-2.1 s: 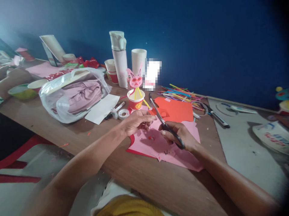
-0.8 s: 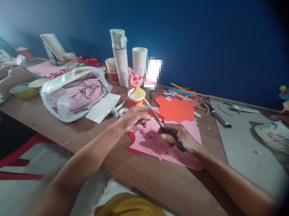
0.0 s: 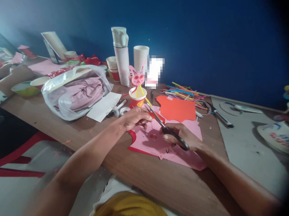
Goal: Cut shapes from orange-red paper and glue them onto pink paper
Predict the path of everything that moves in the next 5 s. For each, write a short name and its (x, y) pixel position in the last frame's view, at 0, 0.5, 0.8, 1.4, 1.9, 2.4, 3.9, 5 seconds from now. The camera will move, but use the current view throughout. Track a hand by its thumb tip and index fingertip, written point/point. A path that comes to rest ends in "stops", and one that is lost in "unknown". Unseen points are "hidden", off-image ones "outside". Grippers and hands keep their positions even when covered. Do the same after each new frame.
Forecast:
orange-red paper scrap with holes: (156, 116) (156, 112) (157, 110) (154, 112) stops
left hand: (152, 119)/(149, 120) (155, 116)/(151, 119) (158, 113)/(151, 117) (153, 117)/(151, 117) (153, 117)/(149, 119) (154, 119)/(148, 120) (152, 117)/(151, 117) (152, 116)/(150, 117)
right hand: (163, 139)/(162, 136) (162, 135)/(162, 134) (159, 134)/(162, 132) (160, 137)/(162, 137) (161, 139)/(163, 137) (161, 138)/(163, 137) (160, 137)/(160, 135) (161, 135)/(162, 135)

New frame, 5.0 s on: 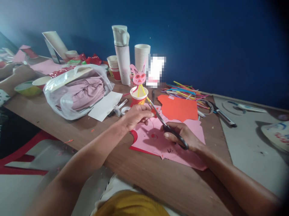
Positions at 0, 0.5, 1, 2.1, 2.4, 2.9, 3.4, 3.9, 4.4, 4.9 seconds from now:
black-handled scissors: (166, 126) (166, 127) (167, 125) (166, 127) (166, 126) (165, 127) (166, 127) (169, 128) (175, 130) (197, 125)
orange-red paper scrap with holes: (154, 112) (154, 113) (156, 110) (156, 110) (156, 110) (155, 110) (154, 112) (152, 112) (154, 121) (154, 121)
left hand: (154, 115)/(151, 116) (152, 117)/(153, 117) (156, 113)/(154, 115) (153, 115)/(151, 115) (155, 114)/(153, 115) (153, 115)/(153, 116) (153, 115)/(153, 116) (152, 117)/(153, 117) (152, 119)/(153, 119) (149, 105)/(147, 107)
right hand: (163, 135)/(163, 134) (162, 138)/(162, 135) (162, 134)/(163, 133) (162, 135)/(162, 134) (161, 136)/(162, 134) (162, 136)/(162, 133) (163, 138)/(163, 134) (165, 139)/(165, 136) (173, 139)/(172, 136) (197, 131)/(194, 123)

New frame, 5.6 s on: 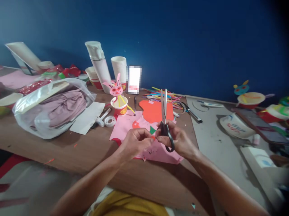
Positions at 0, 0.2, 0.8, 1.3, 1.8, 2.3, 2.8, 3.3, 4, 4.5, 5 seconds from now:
black-handled scissors: (164, 124) (156, 124) (156, 124) (160, 139) (160, 143) (162, 145) (175, 122) stops
small orange-red paper circle: (154, 137) (150, 135) (151, 132) (150, 133) (149, 133) (150, 135) (147, 131) (155, 145) (166, 139) (163, 141) (160, 142)
left hand: (153, 139)/(151, 141) (152, 138)/(149, 140) (150, 131)/(149, 135) (150, 132)/(148, 135) (150, 133)/(148, 136) (150, 135)/(148, 138) (146, 130)/(147, 133) (154, 144)/(152, 145) (130, 136)/(132, 137) (135, 139)/(137, 139) (134, 140)/(136, 142)
right hand: (156, 140)/(158, 127) (151, 138)/(152, 127) (153, 135)/(153, 129) (162, 152)/(161, 150) (162, 157)/(159, 150) (162, 159)/(158, 151) (179, 131)/(179, 123) (166, 139)/(165, 140) (167, 138)/(167, 138) (162, 145)/(158, 143) (160, 146)/(156, 144)

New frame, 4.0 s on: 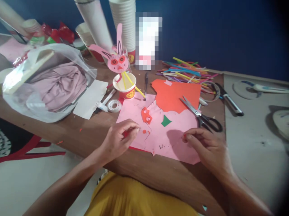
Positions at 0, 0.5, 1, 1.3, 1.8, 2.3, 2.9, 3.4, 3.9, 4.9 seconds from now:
orange-red paper scrap with holes: (146, 116) (146, 116) (146, 116) (146, 116) (146, 116) (146, 116) (145, 116) (147, 118) (70, 35) (107, 40)
small orange-red paper circle: (144, 131) (144, 131) (145, 132) (159, 135) (170, 140) (172, 145) hidden hidden hidden hidden
small orange-red paper circle: (185, 137) (181, 138) (177, 140) (174, 141) (173, 142) (172, 145) hidden hidden hidden hidden
left hand: (139, 131)/(141, 132) (144, 132)/(146, 130) (143, 133)/(145, 135) (160, 135)/(155, 133) (169, 140)/(169, 137) (170, 145)/(173, 141) (145, 116)/(146, 109) (142, 113)/(138, 114) (60, 42)/(57, 41) unknown
right hand: (187, 135)/(186, 135) (178, 142)/(173, 139) (176, 144)/(171, 141) (176, 141)/(175, 143) (175, 141)/(173, 141) (173, 144)/(173, 148) (176, 141)/(171, 140) (175, 141)/(171, 140) (174, 142)/(169, 140) (176, 141)/(171, 141)

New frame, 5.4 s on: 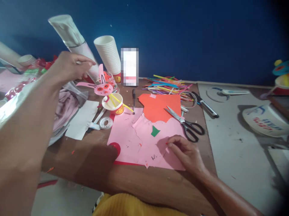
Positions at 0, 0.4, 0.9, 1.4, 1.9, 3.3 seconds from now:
small orange-red paper circle: (167, 143) (167, 144) hidden hidden hidden (161, 174)
small orange-red paper circle: (167, 143) (167, 144) hidden hidden hidden (161, 174)
pink paper with jagged cut edges: (159, 140) (159, 140) (159, 140) (159, 140) (159, 140) (168, 136)
right hand: (169, 144)/(167, 144) (169, 143)/(168, 144) (165, 152)/(159, 150) (165, 152)/(161, 150) (164, 152)/(159, 149) (166, 170)/(161, 174)

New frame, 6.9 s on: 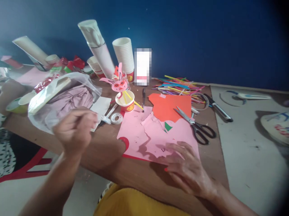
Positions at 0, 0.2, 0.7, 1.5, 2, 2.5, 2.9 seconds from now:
small orange-red paper circle: (166, 170) (168, 169) (167, 136) (161, 136) (151, 128) (161, 140) (161, 142)
small orange-red paper circle: (166, 170) (168, 169) (168, 136) (163, 136) (178, 130) (163, 140) (162, 142)
left hand: (97, 117)/(102, 120) (137, 134)/(136, 141) (165, 135)/(166, 138) (162, 135)/(160, 138) (151, 128)/(149, 130) (160, 141)/(159, 141) (160, 146)/(160, 143)
right hand: (172, 168)/(168, 171) (172, 168)/(170, 172) (170, 136)/(170, 139) (167, 137)/(166, 140) (180, 127)/(180, 128) (165, 141)/(165, 143) (164, 142)/(164, 144)

